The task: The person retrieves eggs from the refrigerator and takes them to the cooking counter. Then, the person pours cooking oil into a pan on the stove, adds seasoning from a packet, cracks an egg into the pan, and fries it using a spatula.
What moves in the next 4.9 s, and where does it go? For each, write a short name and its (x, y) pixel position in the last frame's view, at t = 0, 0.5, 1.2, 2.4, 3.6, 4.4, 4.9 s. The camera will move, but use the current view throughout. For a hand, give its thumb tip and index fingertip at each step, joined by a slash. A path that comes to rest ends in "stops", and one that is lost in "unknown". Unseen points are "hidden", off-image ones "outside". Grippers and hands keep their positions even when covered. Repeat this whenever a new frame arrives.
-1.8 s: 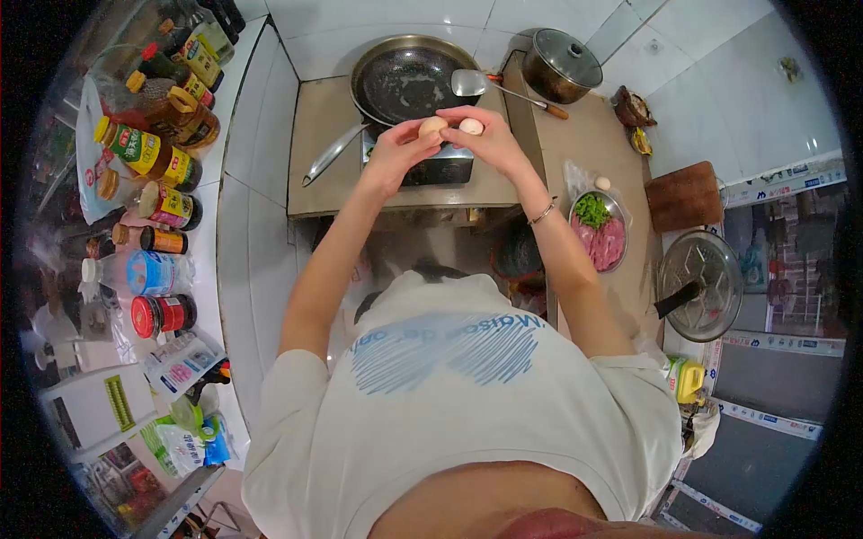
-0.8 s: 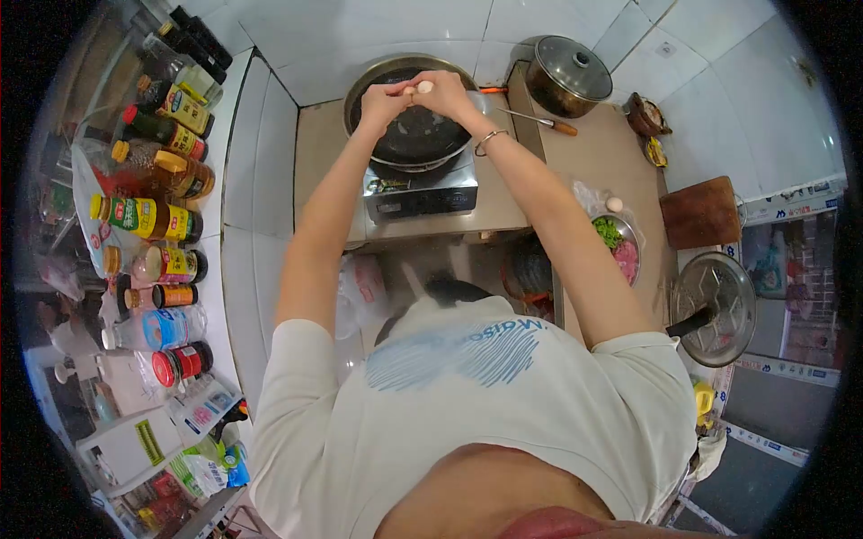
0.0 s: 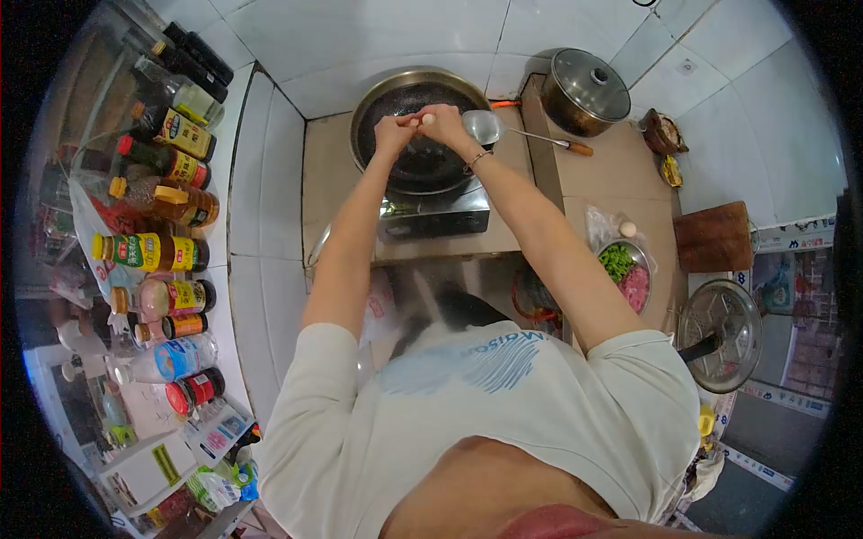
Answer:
brown egg: (414, 123) (415, 126) (420, 49) (553, 350) hidden hidden hidden
white egg: (429, 119) (434, 122) (445, 52) (548, 374) hidden (397, 343) (379, 361)
left hand: (419, 125)/(415, 117) (416, 126)/(413, 118) (417, 58)/(424, 39) (493, 282)/(503, 279) (518, 428)/(520, 434) (395, 330)/(400, 326) (371, 350)/(375, 345)
right hand: (417, 126)/(418, 115) (421, 128)/(421, 118) (428, 57)/(425, 46) (552, 369)/(554, 350) (525, 449)/(527, 441) (578, 156)/(575, 138) (564, 169)/(574, 161)

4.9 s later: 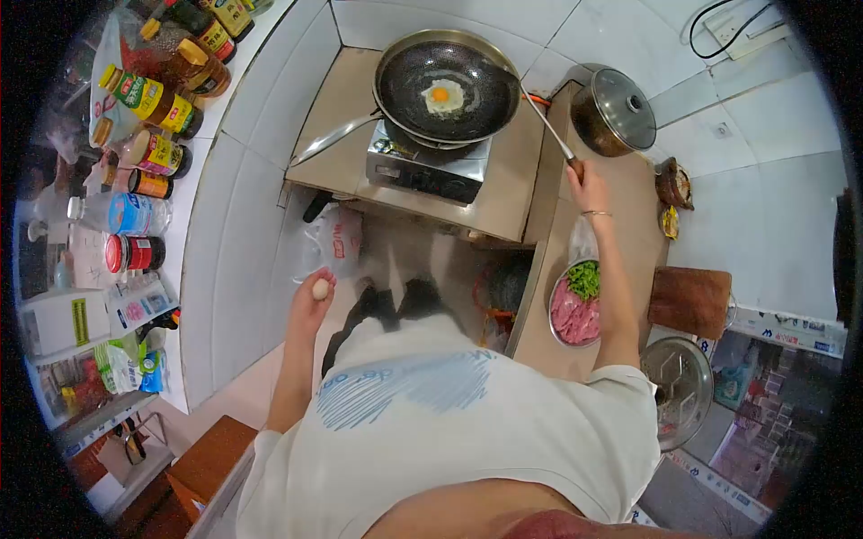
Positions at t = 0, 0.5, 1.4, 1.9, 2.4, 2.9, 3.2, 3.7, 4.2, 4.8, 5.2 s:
white egg: (321, 288) (307, 277) (300, 280) (303, 283) (300, 289) (301, 291) (300, 295) (303, 292) (302, 295) (304, 293) (306, 288)
metal spatula with wooden handle: (542, 119) (476, 124) (453, 128) (470, 119) (459, 130) (460, 123) (460, 128) (460, 124) (457, 136) (457, 117) (470, 138)
left hand: (317, 274)/(323, 271) (304, 262)/(311, 259) (295, 266)/(302, 263) (299, 268)/(304, 265) (297, 274)/(302, 271) (297, 277)/(301, 274) (297, 280)/(301, 278) (299, 278)/(305, 275) (300, 280)/(304, 279) (301, 278)/(306, 276) (304, 274)/(309, 272)
right hand: (570, 169)/(582, 166) (503, 162)/(516, 167) (495, 158)/(501, 173) (503, 151)/(514, 162) (488, 161)/(505, 168) (489, 156)/(506, 159) (487, 161)/(502, 165) (489, 158)/(504, 160) (485, 169)/(498, 170) (500, 165)/(510, 168) (515, 189)/(513, 205)

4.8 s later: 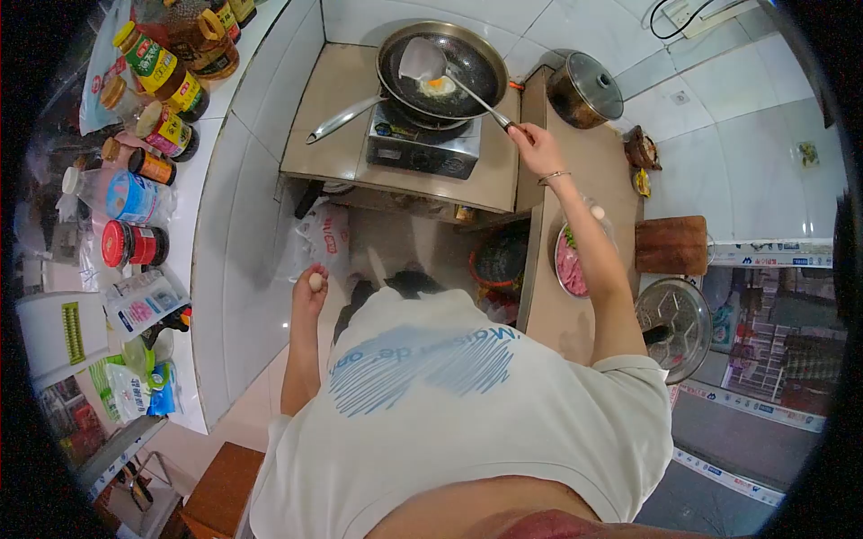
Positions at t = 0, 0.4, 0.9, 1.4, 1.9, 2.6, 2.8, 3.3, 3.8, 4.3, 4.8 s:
white egg: (316, 282) (318, 276) (353, 230) (397, 316) (396, 350) (351, 274) (330, 251) (301, 270) (309, 280) (302, 282) (299, 278)
metal spatula with wooden handle: (469, 93) (486, 109) (583, 293) (504, 529) (483, 520) (589, 402) (584, 263) (486, 109) (487, 102) (482, 90) (470, 100)
left hand: (312, 266)/(316, 264) (315, 261)/(320, 259) (364, 221)/(369, 222) (411, 313)/(413, 315) (411, 349)/(412, 351) (358, 265)/(362, 266) (339, 240)/(344, 241) (300, 256)/(304, 254) (305, 268)/(309, 265) (297, 268)/(302, 265) (296, 265)/(300, 262)
right hand: (511, 131)/(516, 135) (527, 150)/(525, 164) (568, 365)/(554, 355) (464, 528)/(467, 528) (457, 518)/(459, 521) (542, 431)/(542, 422) (552, 331)/(560, 322) (513, 150)/(519, 141) (526, 143)/(523, 121) (514, 123)/(512, 105) (501, 130)/(503, 121)

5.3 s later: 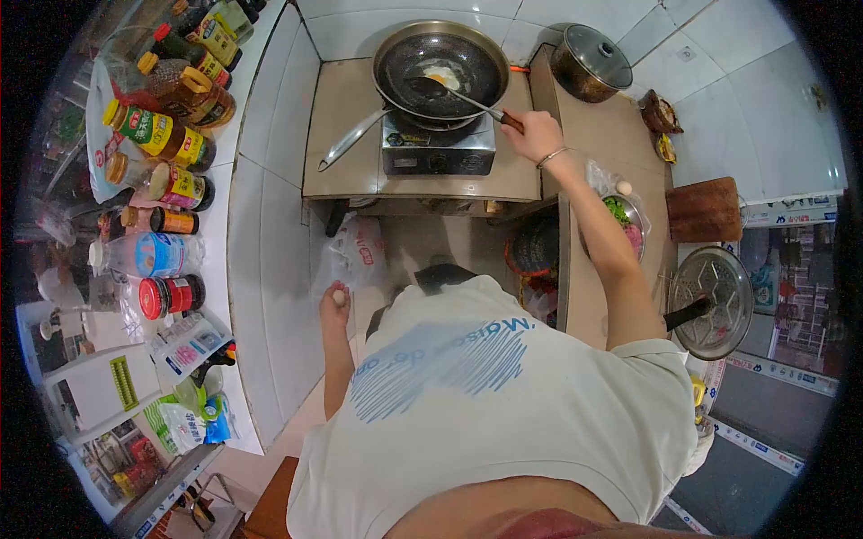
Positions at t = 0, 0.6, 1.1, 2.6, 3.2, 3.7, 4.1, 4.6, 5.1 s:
white egg: (338, 296) (341, 301) (342, 304) (347, 312) (348, 313) (350, 273) (388, 275) (425, 325) (420, 339)
metal spatula with wooden handle: (469, 100) (471, 104) (471, 105) (476, 98) (477, 113) (564, 177) (621, 465) (535, 510) (535, 511)
left hand: (334, 284)/(337, 281) (336, 288)/(339, 285) (337, 293)/(340, 290) (342, 300)/(344, 298) (343, 301)/(345, 299) (351, 260)/(355, 259) (398, 267)/(401, 270) (437, 321)/(437, 321) (431, 333)/(432, 336)
right hand: (508, 127)/(508, 113) (507, 130)/(507, 119) (510, 130)/(509, 120) (520, 116)/(522, 105) (524, 122)/(528, 137) (598, 240)/(587, 247) (583, 486)/(576, 479) (509, 507)/(505, 509) (512, 512)/(506, 505)

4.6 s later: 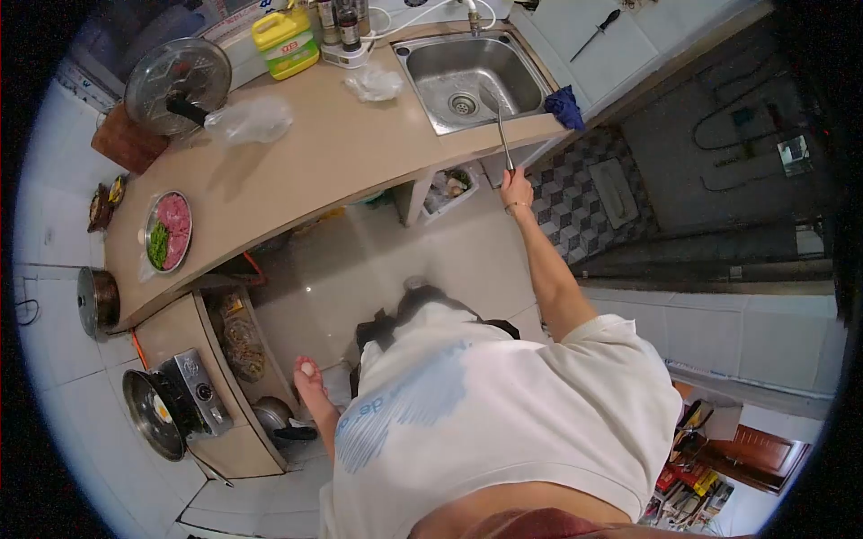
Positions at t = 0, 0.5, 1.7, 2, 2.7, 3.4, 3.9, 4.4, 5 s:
white egg: (307, 368) (323, 366) (274, 444) (249, 476) (234, 463) hidden hidden hidden hidden
metal spatula with wooden handle: (502, 135) (510, 129) (128, 402) (127, 413) (139, 430) (146, 437) (151, 444) (147, 447) (137, 409)
left hand: (297, 361)/(301, 358) (313, 358)/(316, 356) (262, 453)/(263, 443) (240, 489)/(240, 479) (222, 469)/(222, 464) (222, 463)/(222, 458) (223, 463)/(224, 459) (224, 465)/(224, 461) (228, 484)/(230, 479)
right hand: (506, 173)/(514, 175) (517, 161)/(512, 171) (133, 372)/(124, 363) (110, 397)/(107, 399) (133, 432)/(127, 423) (135, 433)/(128, 426) (136, 443)/(129, 433) (130, 443)/(124, 433) (123, 398)/(116, 393)

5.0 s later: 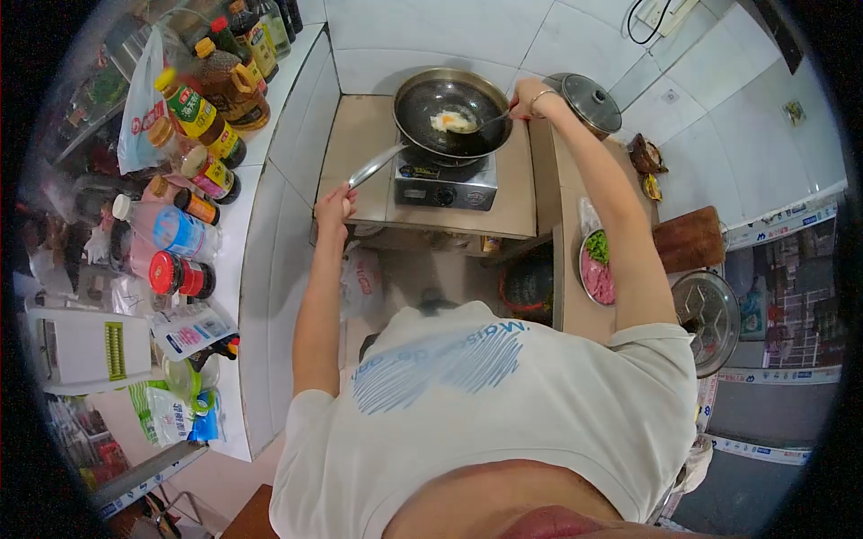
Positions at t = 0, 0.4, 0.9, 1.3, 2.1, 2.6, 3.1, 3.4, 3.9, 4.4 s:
metal spatula with wooden handle: (488, 121) (488, 116) (488, 119) (484, 125) (473, 105) (469, 109) (484, 111) (491, 103) (493, 139) (489, 140)
fried egg: (452, 121) (451, 119) (450, 117) (448, 116) (443, 98) (445, 106) stops
left hand: (346, 183)/(349, 186) (351, 186)/(356, 189) (359, 190)/(363, 192) (361, 191)/(365, 193) (362, 192)/(366, 193) (363, 192)/(366, 193) (360, 191)/(363, 191) (357, 190)/(361, 191) (356, 190)/(360, 191) (357, 201)/(362, 200)
right hand: (513, 116)/(520, 106) (514, 112)/(517, 104) (510, 110)/(512, 101) (499, 107)/(507, 101) (491, 96)/(499, 91) (483, 100)/(497, 97) (506, 106)/(514, 101) (523, 103)/(527, 93) (526, 167)/(519, 149) (515, 176)/(508, 162)

